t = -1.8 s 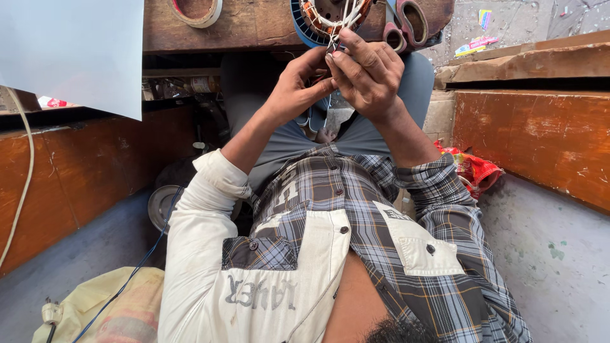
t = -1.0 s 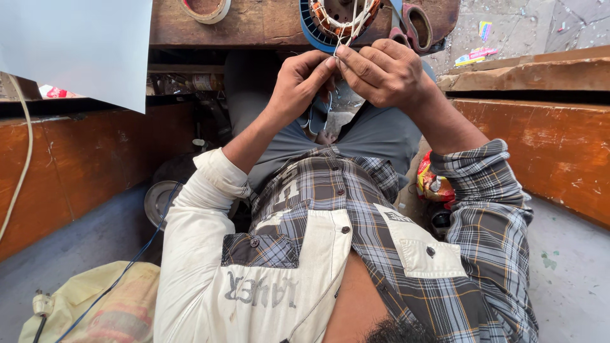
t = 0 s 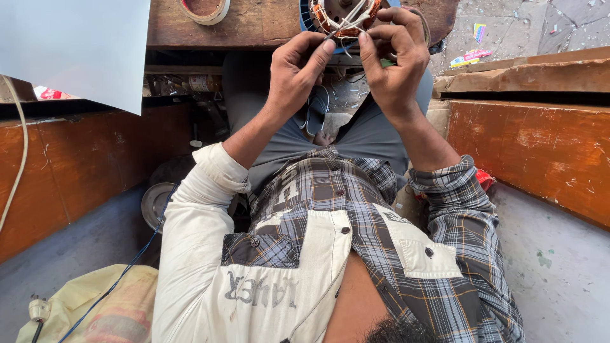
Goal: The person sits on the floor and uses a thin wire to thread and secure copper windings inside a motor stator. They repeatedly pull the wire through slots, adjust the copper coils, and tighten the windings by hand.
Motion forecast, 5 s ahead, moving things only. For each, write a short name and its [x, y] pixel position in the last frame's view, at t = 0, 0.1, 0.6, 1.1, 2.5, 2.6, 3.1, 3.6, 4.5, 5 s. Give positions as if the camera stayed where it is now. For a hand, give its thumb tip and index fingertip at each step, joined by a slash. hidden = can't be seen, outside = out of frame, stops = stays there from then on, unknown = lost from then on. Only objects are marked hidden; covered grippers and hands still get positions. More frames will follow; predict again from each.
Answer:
motor stator with copper windings: [345, 11] [347, 12] [346, 12] [344, 9] [344, 14] [345, 14] [344, 13] [345, 15] [349, 20] [359, 16]
white binding thread: [327, 95] [327, 95] [327, 95] [327, 95] [327, 95] [327, 95] [327, 95] [327, 95] [353, 60] [420, 36]
left hand: [331, 47]/[333, 47] [330, 46]/[335, 49] [344, 48]/[339, 45] [336, 36]/[339, 30] [335, 37]/[339, 37] [337, 37]/[339, 37] [340, 34]/[338, 25] [340, 41]/[345, 21] [345, 38]/[352, 24] [350, 41]/[354, 30]
right hand: [365, 37]/[371, 37] [367, 28]/[373, 25] [360, 23]/[354, 9] [367, 24]/[370, 3] [369, 23]/[363, 1] [362, 24]/[355, 13] [359, 27]/[353, 12] [364, 22]/[358, 12] [336, 70]/[335, 56] [451, 52]/[418, 72]

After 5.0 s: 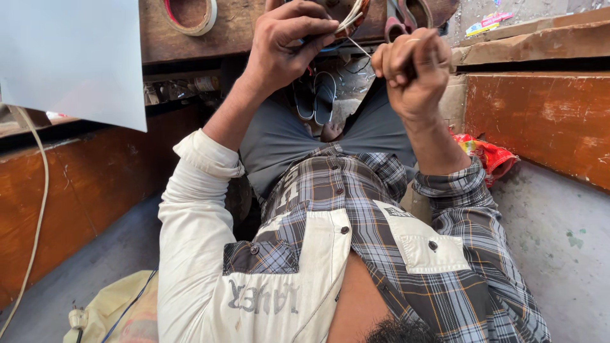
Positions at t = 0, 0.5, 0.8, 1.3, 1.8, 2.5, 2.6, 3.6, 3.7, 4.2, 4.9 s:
white binding thread: [362, 50] [374, 35] [379, 39] [385, 50] [366, 38] [351, 51] [353, 58] [343, 69] [337, 65] [326, 72] [328, 58]
left hand: [330, 37]/[332, 25] [339, 45]/[339, 26] [331, 48]/[338, 27] [341, 30]/[332, 31] [336, 51]/[345, 31] [341, 48]/[346, 30] [337, 57]/[343, 23] [324, 41]/[331, 19] [323, 41]/[330, 12] stops
right hand: [437, 38]/[404, 63] [364, 38]/[363, 30] [365, 42]/[361, 37] [375, 52]/[369, 41] [356, 38]/[364, 45] [361, 46]/[360, 66] [358, 46]/[356, 62] [340, 44]/[337, 30] [344, 44]/[337, 33] [338, 40]/[340, 36] [339, 49]/[339, 35]

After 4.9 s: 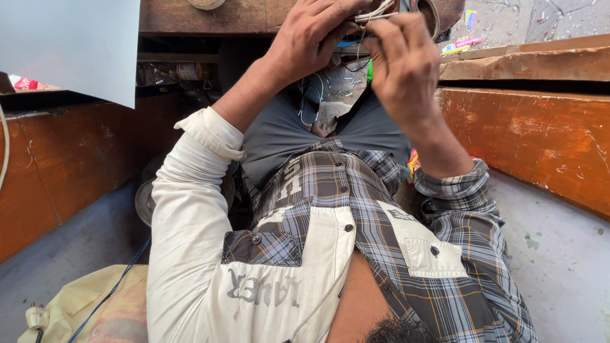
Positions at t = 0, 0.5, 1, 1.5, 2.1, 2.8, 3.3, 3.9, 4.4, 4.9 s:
motor stator with copper windings: [370, 7] [367, 8] [374, 10] [375, 12] [372, 13] [372, 19] [374, 20] [380, 21] [383, 9] outside
white binding thread: [360, 46] [359, 53] [367, 47] [367, 39] [372, 26] [371, 35] [371, 35] [369, 37] [375, 34] [397, 41]
left hand: [350, 29]/outside [349, 29]/outside [350, 29]/[365, 0] [348, 27]/[365, 1] [348, 32]/[367, 1] [352, 30]/[365, 14] [354, 34]/[365, 19] [359, 29]/[368, 17] [362, 33]/[371, 14] [360, 34]/[364, 15]
right hand: [366, 39]/[371, 24] [368, 27]/[371, 26] [380, 33]/[386, 27] [367, 47]/[374, 47] [376, 42]/[390, 20] [381, 44]/[394, 41] [381, 46]/[391, 33] [367, 54]/[380, 57] [378, 46]/[407, 20] [448, 67]/[409, 74]

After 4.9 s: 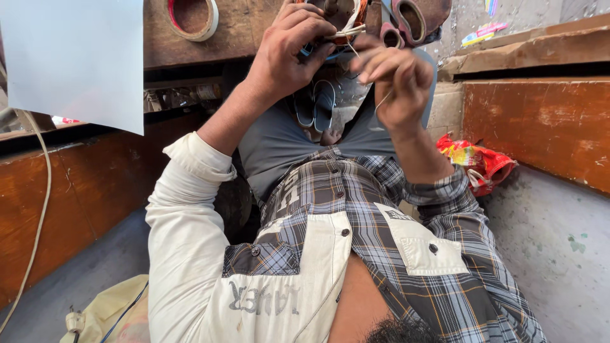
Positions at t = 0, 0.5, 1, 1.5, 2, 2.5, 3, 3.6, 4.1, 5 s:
motor stator with copper windings: [339, 14] [328, 2] [327, 7] [332, 11] [331, 8] [339, 13] [336, 15] [294, 28] [298, 29] [310, 25]
white binding thread: [356, 53] [372, 23] [373, 11] [365, 49] [353, 65] [356, 61] [348, 59] [405, 69] [455, 94] [337, 100]
thin threading wire: hidden hidden hidden hidden hidden hidden hidden [510, 92] [471, 64] outside
left hand: [331, 48]/[330, 31] [328, 46]/[335, 32] [327, 46]/[341, 25] [329, 47]/[340, 32] [339, 48]/[338, 35] [337, 50]/[342, 37] [343, 62]/[336, 32] [292, 61]/[285, 50] [298, 73]/[293, 60] [313, 59]/[296, 18]
right hand: [407, 73]/[374, 82] [354, 25]/[361, 6] [354, 12]/outside [354, 47]/[369, 67] [355, 43]/[362, 68] [361, 57]/[367, 83] [355, 53]/[357, 69] [514, 91]/[520, 87] outside outside

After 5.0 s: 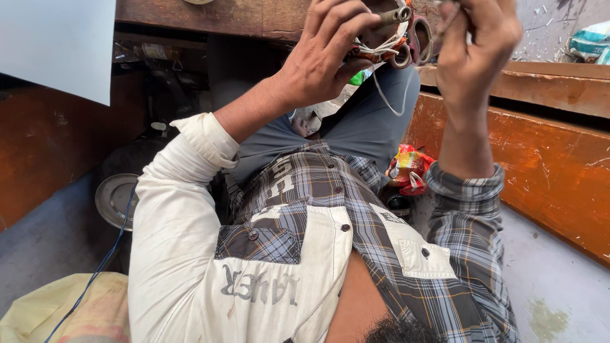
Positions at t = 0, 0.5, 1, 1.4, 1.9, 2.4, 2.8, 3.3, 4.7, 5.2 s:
motor stator with copper windings: [377, 29] [379, 29] [379, 31] [378, 20] [381, 18] [386, 8] [386, 5] [385, 9] [393, 15] [387, 8]
white binding thread: [393, 109] [369, 71] [372, 71] [378, 91] [392, 86] [389, 64] [389, 56] [427, 78] [390, 55] [351, 94]
thin threading wire: [448, 3] [426, 34] [408, 58] [396, 75] [418, 128] hidden hidden hidden [400, 57] [380, 55]
left hand: [365, 62]/[370, 19] [366, 62]/[370, 17] [366, 64]/[370, 17] [356, 61]/[391, 52] [354, 56]/[392, 47] [365, 48]/[396, 43] [365, 48]/[395, 40] [368, 48]/[392, 43] [379, 60]/[396, 45] [363, 52]/[386, 33]
right hand: [456, 1]/[446, 4] outside/[407, 5] [420, 49]/[424, 31] [395, 80]/[403, 77] [420, 139]/[423, 137] [409, 43]/[415, 32] [399, 73]/[403, 76] [443, 104]/[420, 106] [403, 59]/[404, 65] [383, 65]/[379, 71]

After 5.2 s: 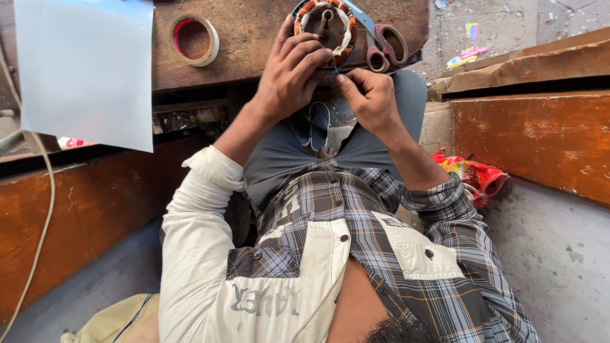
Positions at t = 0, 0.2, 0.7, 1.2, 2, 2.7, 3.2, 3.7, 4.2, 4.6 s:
white binding thread: [328, 107] [328, 107] [328, 107] [328, 107] [328, 107] [328, 107] [374, 105] [342, 86] [364, 100] [364, 100]
thin threading wire: [336, 70] [338, 68] [337, 70] [342, 72] [338, 70] [339, 75] [391, 105] hidden hidden hidden
left hand: [320, 71]/[328, 50] [324, 75]/[334, 47] [330, 74]/[330, 51] [328, 70]/[330, 52] [329, 83]/[328, 52] [326, 79]/[331, 54] [328, 78]/[326, 60] [324, 72]/[327, 52] stops
right hand: [340, 77]/[341, 83] [344, 76]/[340, 84] [343, 76]/[340, 86] [343, 76]/[338, 82] [345, 76]/[343, 89] [346, 81]/[348, 101] [406, 95]/[396, 98] [366, 83]/[376, 64] [340, 56]/[331, 36] [337, 58]/[340, 48]

